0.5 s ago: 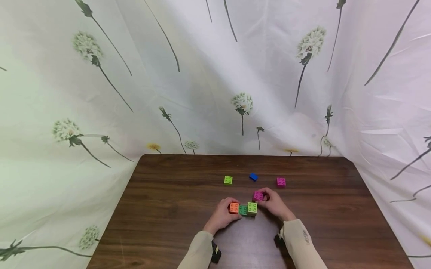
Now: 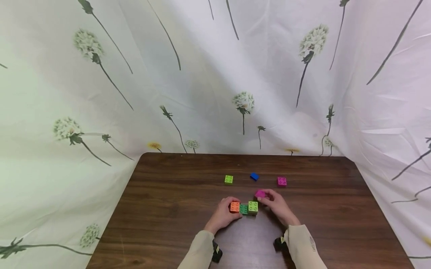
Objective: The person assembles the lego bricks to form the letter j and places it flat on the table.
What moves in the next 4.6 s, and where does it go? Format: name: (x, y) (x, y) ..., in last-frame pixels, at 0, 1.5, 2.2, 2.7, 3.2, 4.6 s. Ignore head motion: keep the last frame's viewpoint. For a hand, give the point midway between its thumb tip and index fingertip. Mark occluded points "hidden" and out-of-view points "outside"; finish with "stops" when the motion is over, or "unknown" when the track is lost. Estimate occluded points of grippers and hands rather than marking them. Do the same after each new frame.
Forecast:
magenta square lego brick: (260, 194) (254, 203) stops
right hand: (250, 195) (243, 204) stops

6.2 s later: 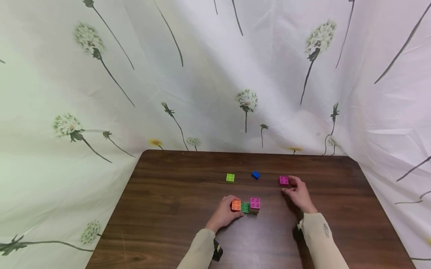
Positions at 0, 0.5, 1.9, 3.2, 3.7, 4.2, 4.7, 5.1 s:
magenta square lego brick: (284, 180) (284, 181) (284, 187) (285, 187) (285, 187) (284, 187) (282, 188) (273, 190)
right hand: (277, 182) (274, 182) (274, 189) (274, 189) (274, 188) (273, 188) (271, 189) (261, 191)

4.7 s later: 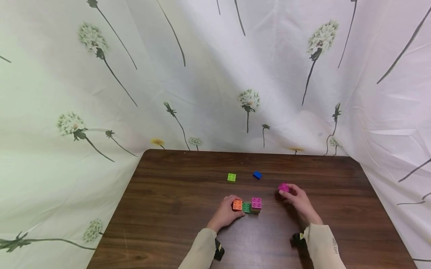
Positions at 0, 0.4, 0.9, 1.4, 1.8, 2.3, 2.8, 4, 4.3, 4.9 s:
magenta square lego brick: (284, 188) (274, 190) (263, 196) (259, 197) stops
right hand: (272, 188) (263, 190) (250, 196) (247, 198) (246, 200) stops

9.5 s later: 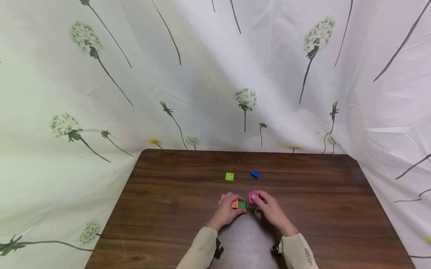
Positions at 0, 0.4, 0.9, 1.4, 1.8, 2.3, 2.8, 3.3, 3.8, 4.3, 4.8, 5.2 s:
lime green square lego brick: (230, 176) (230, 176) (230, 176) (230, 176) (230, 176) (230, 176) (229, 178) (234, 179) (241, 180) (255, 176) (261, 173) (260, 179)
left hand: (237, 205) (236, 204) (232, 203) (229, 205) (228, 206) (228, 207) (228, 207) (229, 207) (229, 204) (229, 202) stops
right hand: (243, 195) (241, 195) (240, 195) (244, 188) (235, 181) (225, 176) (220, 177) (225, 180) (232, 181) (244, 177) (251, 174) (250, 180)

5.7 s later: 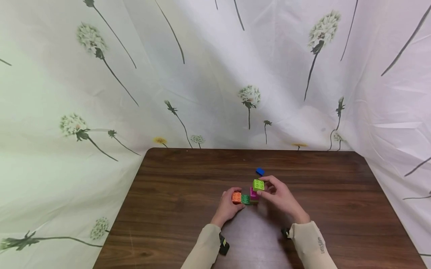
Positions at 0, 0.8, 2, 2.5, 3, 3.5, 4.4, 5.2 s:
right hand: (250, 186) (246, 189) (243, 188) (243, 188) (244, 188) (244, 188) (242, 196) (243, 199)

